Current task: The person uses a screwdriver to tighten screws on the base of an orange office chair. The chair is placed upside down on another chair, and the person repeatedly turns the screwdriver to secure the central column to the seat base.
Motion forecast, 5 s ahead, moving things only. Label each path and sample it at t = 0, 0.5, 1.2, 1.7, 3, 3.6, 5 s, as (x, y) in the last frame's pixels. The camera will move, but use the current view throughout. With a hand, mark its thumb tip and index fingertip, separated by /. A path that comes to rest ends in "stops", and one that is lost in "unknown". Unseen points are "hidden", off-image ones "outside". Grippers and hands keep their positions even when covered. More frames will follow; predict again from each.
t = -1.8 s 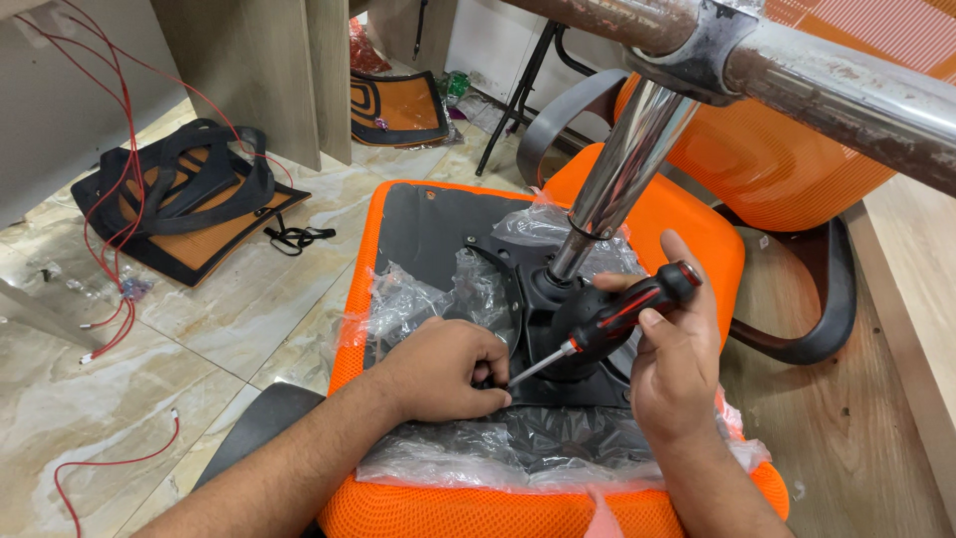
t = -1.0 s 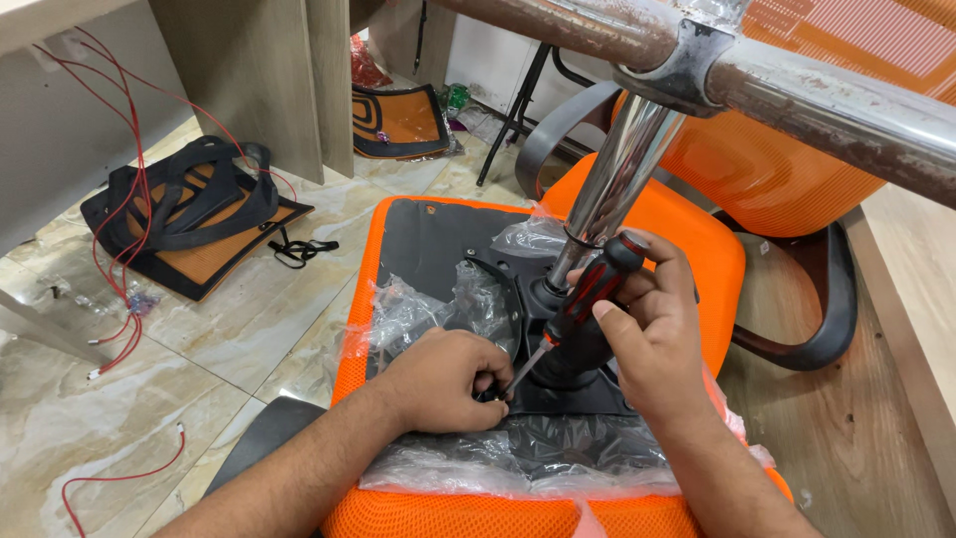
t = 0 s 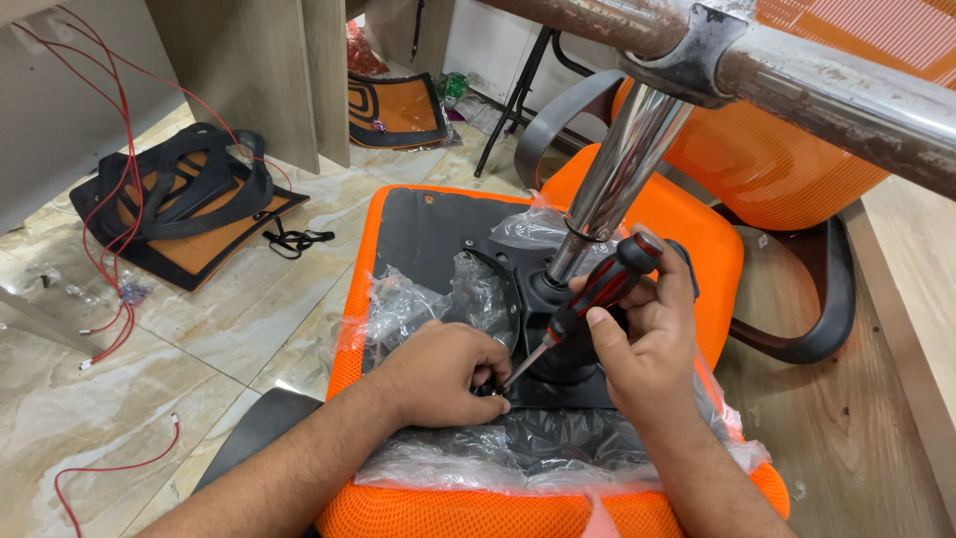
red and black screwdriver: (592, 299) (597, 310) (589, 305) (576, 298) (603, 299) (607, 299) (611, 305)
left hand: (498, 414)/(491, 392) (499, 416)/(492, 393) (501, 416)/(492, 390) (500, 422)/(490, 392) (507, 424)/(504, 402) (512, 417)/(504, 397) (519, 423)/(509, 394)
right hand: (595, 313)/(638, 239) (591, 322)/(628, 249) (575, 322)/(622, 254) (569, 306)/(623, 235) (606, 300)/(623, 242) (603, 301)/(632, 245) (613, 299)/(650, 254)

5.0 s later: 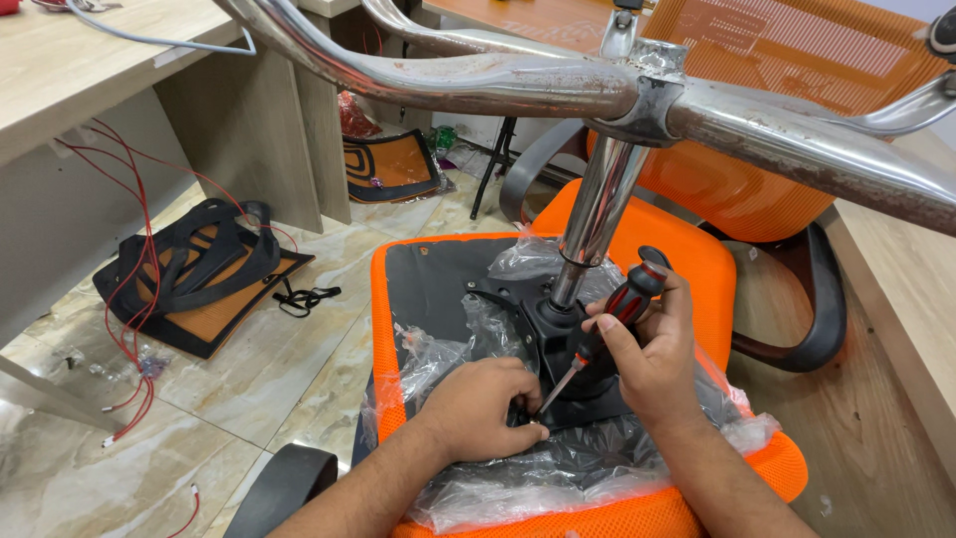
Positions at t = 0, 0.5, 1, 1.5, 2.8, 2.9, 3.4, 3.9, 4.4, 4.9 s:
right hand: (608, 319)/(635, 277) (597, 323)/(634, 282) (608, 329)/(628, 270) (591, 323)/(617, 267) (597, 338)/(600, 293) (596, 336)/(604, 290) (584, 333)/(603, 300) (585, 334)/(596, 300) (595, 345)/(604, 296) (592, 346)/(588, 301)

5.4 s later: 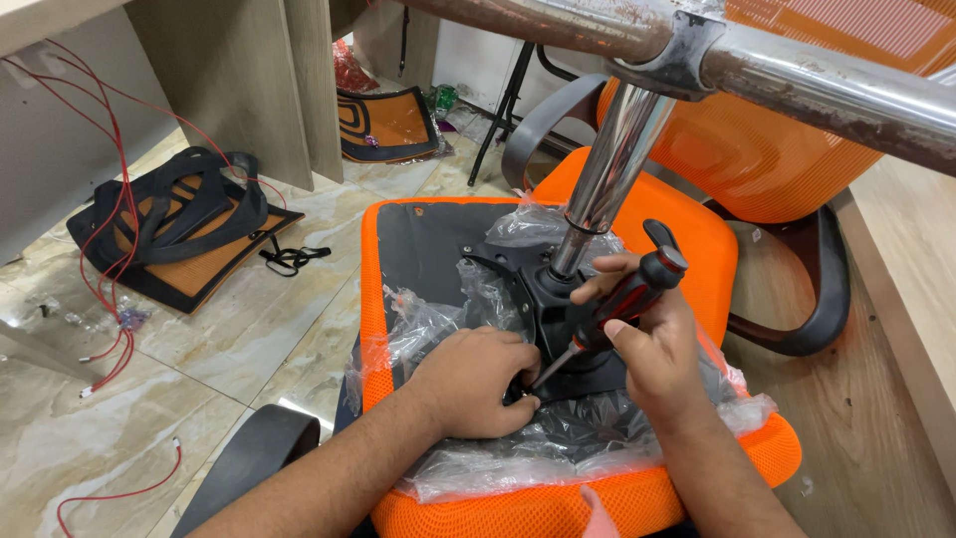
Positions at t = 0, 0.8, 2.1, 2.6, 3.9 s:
right hand: (610, 327)/(606, 266) (594, 314)/(608, 265) (594, 317)/(605, 275) (583, 309)/(605, 273) (592, 307)/(602, 270)

